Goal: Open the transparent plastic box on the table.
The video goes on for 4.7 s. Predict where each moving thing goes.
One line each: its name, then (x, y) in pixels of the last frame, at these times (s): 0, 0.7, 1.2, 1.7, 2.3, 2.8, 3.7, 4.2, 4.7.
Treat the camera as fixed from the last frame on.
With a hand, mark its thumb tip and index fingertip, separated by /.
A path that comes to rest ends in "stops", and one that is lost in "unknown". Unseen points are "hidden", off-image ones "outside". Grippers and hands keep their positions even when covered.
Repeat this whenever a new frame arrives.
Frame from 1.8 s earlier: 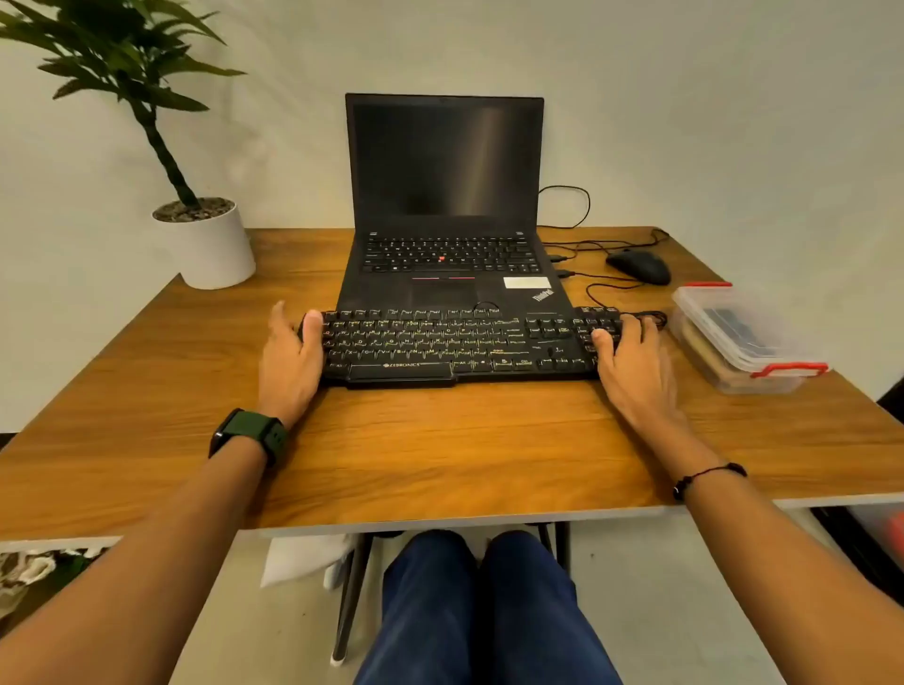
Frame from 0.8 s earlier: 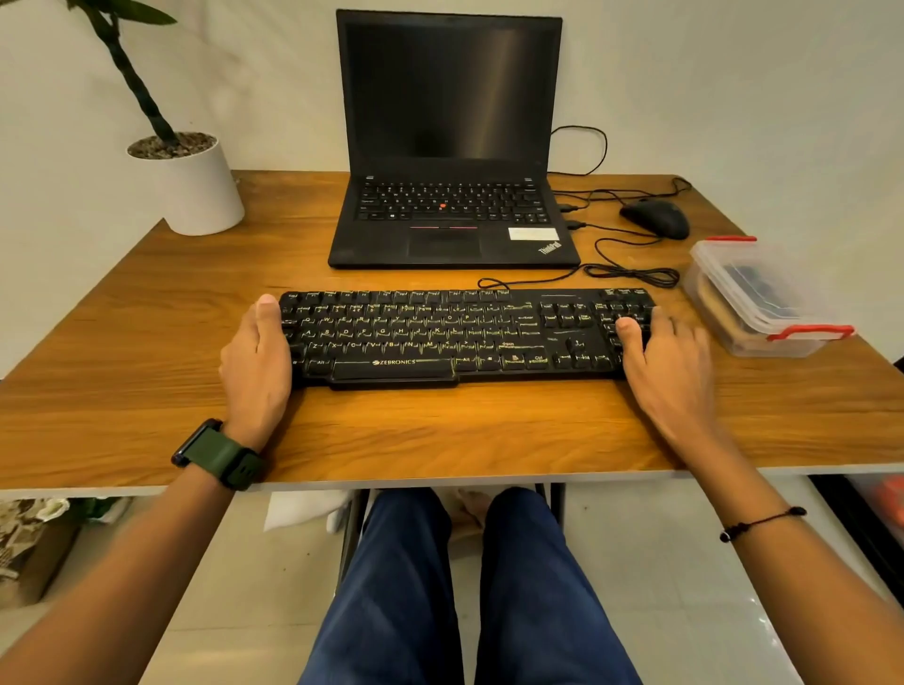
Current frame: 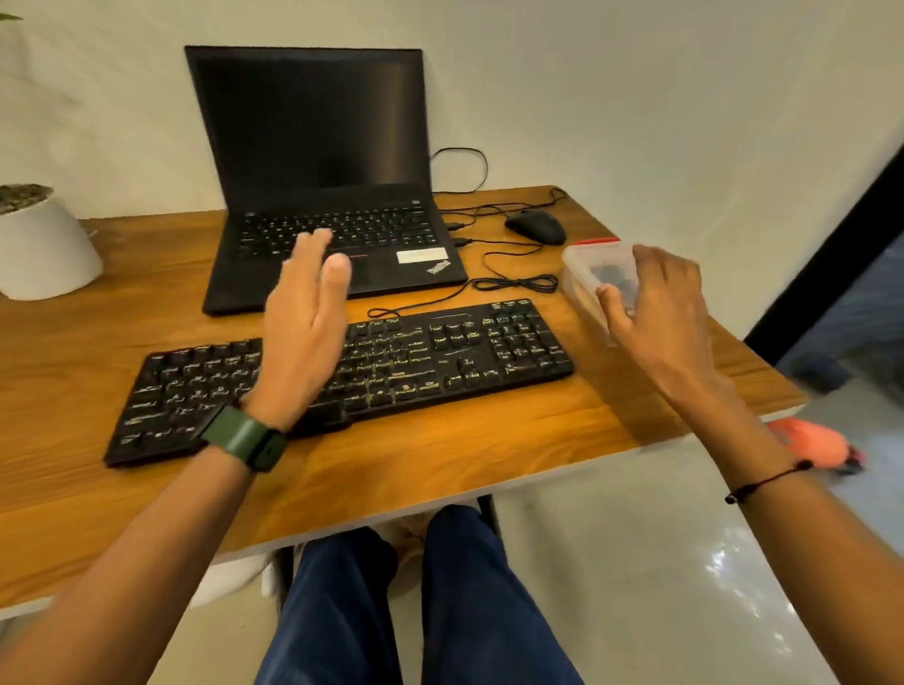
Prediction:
transparent plastic box lid: (605, 268) (605, 268) (605, 268) (605, 268) (605, 268) (605, 268) (636, 284) (710, 251) (701, 306)
left hand: (339, 251)/(329, 224) (628, 324)/(645, 297) (626, 321)/(644, 299) (628, 315)/(643, 296) (626, 326)/(643, 292) (634, 333)/(639, 307) (635, 332)/(629, 308) (621, 335)/(634, 318) (616, 336)/(634, 321)
right hand: (602, 282)/(636, 241) (661, 328)/(654, 297) (648, 329)/(661, 312) (691, 269)/(687, 272) (610, 231)/(621, 248) (599, 228)/(611, 239) (583, 275)/(614, 249) (714, 207)/(680, 234) (724, 285)/(713, 291)

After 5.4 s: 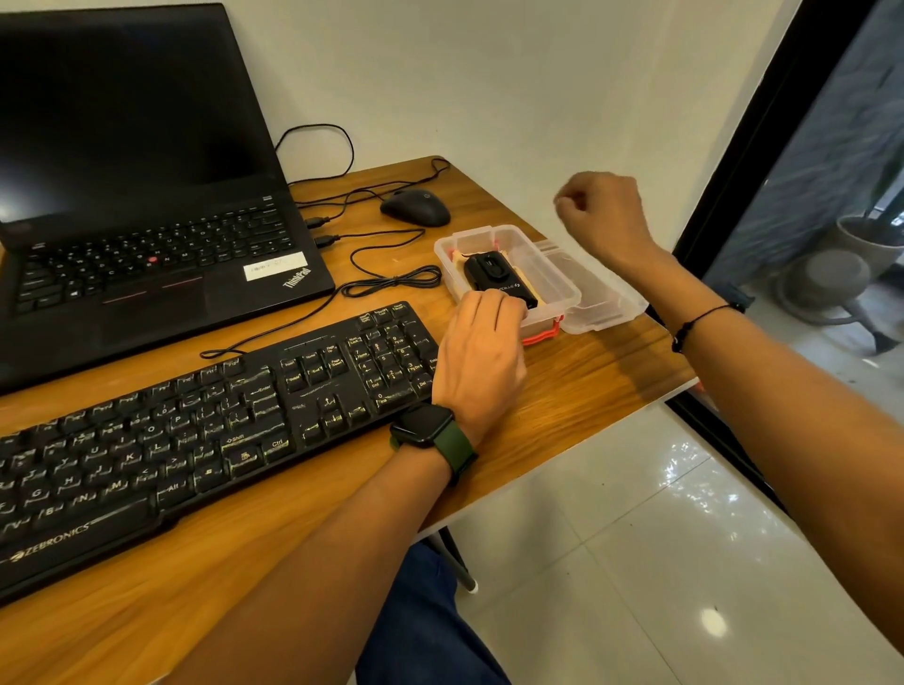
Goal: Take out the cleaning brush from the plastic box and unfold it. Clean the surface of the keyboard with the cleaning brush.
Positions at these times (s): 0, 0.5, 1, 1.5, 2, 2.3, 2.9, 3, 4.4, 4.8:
black retractable cleaning brush: (497, 278) (490, 274) (469, 236) (221, 422) (98, 568) (100, 573) (103, 576) (101, 577) outside outside
left hand: (511, 323)/(519, 315) (512, 323)/(517, 315) (442, 268)/(455, 272) (190, 382)/(212, 353) (76, 518)/(101, 477) (83, 529)/(86, 473) (107, 532)/(86, 474) (110, 533)/(89, 479) outside outside
right hand: (571, 196)/(560, 198) (463, 275)/(480, 262) (436, 242)/(451, 217) (193, 407)/(219, 348) (128, 532)/(120, 463) (130, 527)/(121, 472) (120, 512)/(122, 478) (126, 507)/(121, 482) outside outside

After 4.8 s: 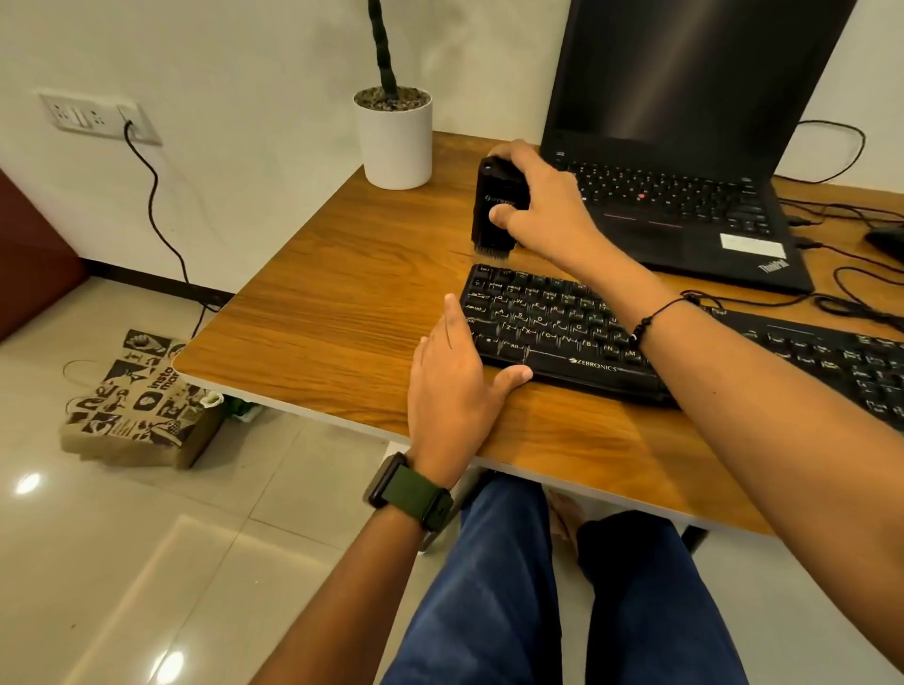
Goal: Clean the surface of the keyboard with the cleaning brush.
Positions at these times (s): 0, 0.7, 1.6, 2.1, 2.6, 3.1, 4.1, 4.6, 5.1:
black retractable cleaning brush: (499, 206) (490, 223) (516, 225) (532, 229) (509, 223) (569, 229) (566, 229) (520, 223) (660, 234)
right hand: (492, 209)/(487, 155) (486, 224)/(473, 169) (516, 226)/(498, 176) (531, 228)/(510, 180) (508, 224)/(492, 171) (570, 228)/(554, 177) (563, 225)/(549, 173) (522, 223)/(512, 173) (658, 231)/(644, 177)

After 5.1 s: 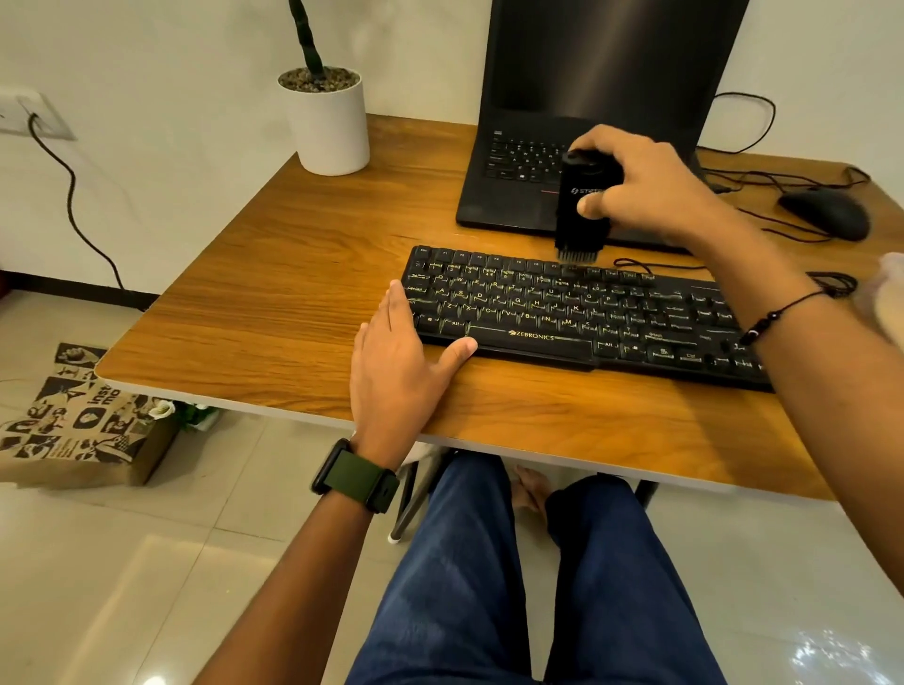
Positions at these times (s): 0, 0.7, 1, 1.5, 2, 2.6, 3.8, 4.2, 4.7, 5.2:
black retractable cleaning brush: (586, 205) (562, 216) (592, 211) (527, 204) (577, 217) (571, 207) (488, 198) (447, 198) (433, 191) (543, 200)
right hand: (584, 201)/(568, 149) (562, 217)/(549, 167) (592, 208)/(577, 157) (529, 206)/(515, 155) (577, 214)/(566, 161) (569, 207)/(557, 155) (484, 199)/(474, 147) (447, 193)/(433, 143) (431, 188)/(422, 137) (534, 199)/(533, 150)

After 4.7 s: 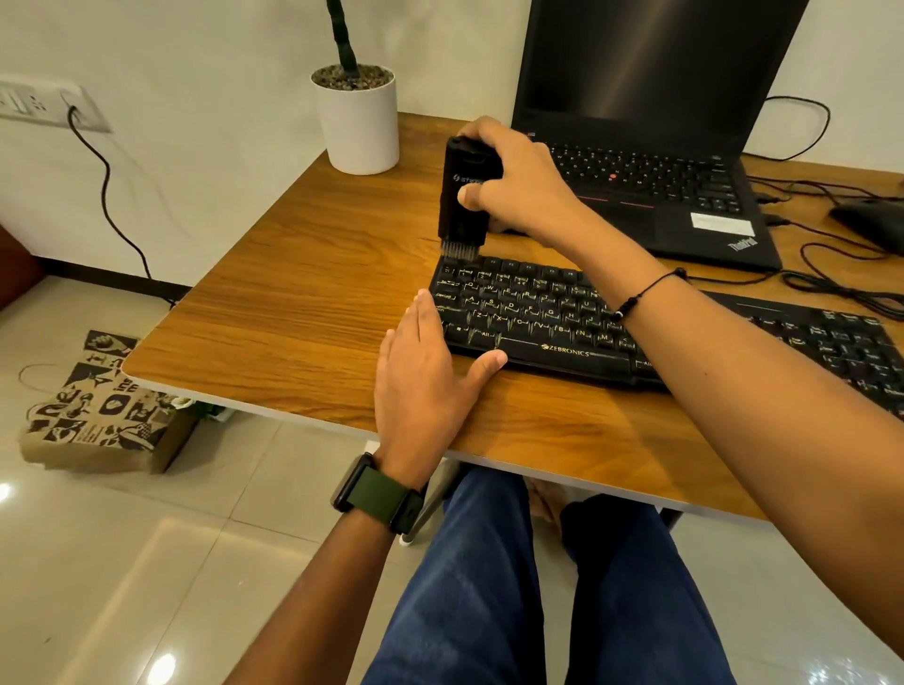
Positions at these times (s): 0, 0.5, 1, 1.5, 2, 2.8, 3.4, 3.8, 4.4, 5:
black retractable cleaning brush: (468, 195) (582, 207) (616, 220) (725, 219) (675, 236) (676, 238) (694, 243) (695, 242) (695, 240) (848, 254)
left hand: (505, 346)/(420, 274) (504, 348)/(423, 276) (503, 345)/(423, 275) (505, 345)/(424, 274) (504, 348)/(423, 278) (506, 347)/(424, 277) (506, 347)/(424, 275) (506, 346)/(425, 275) (546, 344)/(473, 268) (701, 387)/(672, 297)
right hand: (465, 192)/(458, 139) (573, 206)/(574, 155) (612, 214)/(614, 161) (725, 221)/(723, 159) (680, 235)/(675, 177) (681, 236)/(674, 179) (694, 241)/(687, 184) (697, 241)/(693, 182) (694, 240)/(687, 181) (846, 255)/(846, 188)

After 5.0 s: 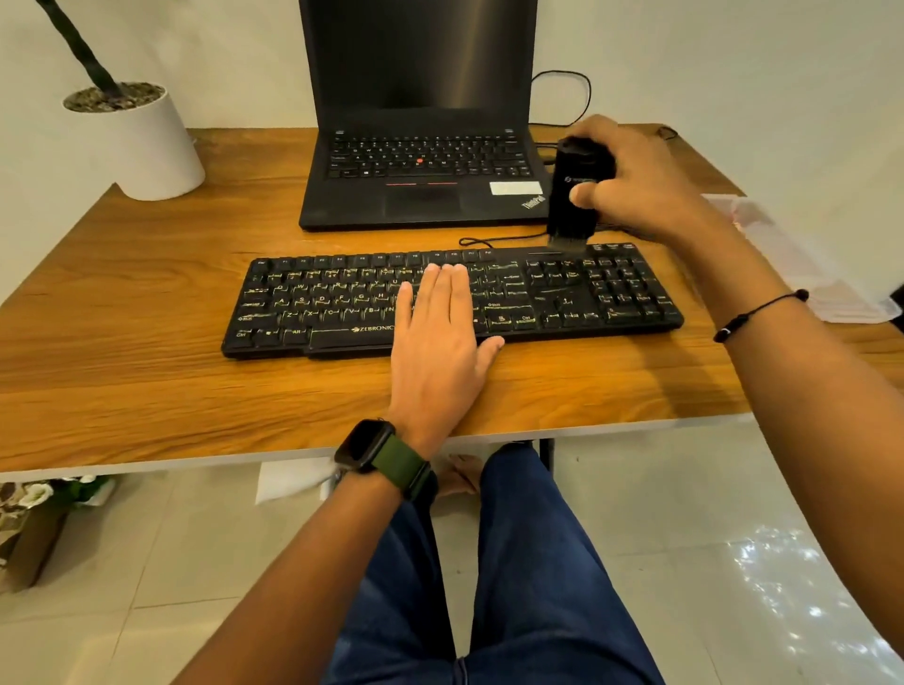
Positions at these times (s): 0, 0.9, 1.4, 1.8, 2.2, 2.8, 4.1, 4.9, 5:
black retractable cleaning brush: (578, 194) (583, 212) (569, 216) (541, 216) (591, 209) (585, 226) (578, 238) (555, 247) (564, 256)
right hand: (575, 194)/(561, 139) (583, 213)/(571, 155) (569, 216)/(554, 159) (539, 217)/(521, 164) (590, 212)/(576, 151) (586, 226)/(573, 169) (581, 242)/(560, 182) (538, 227)/(546, 167) (542, 232)/(545, 173)

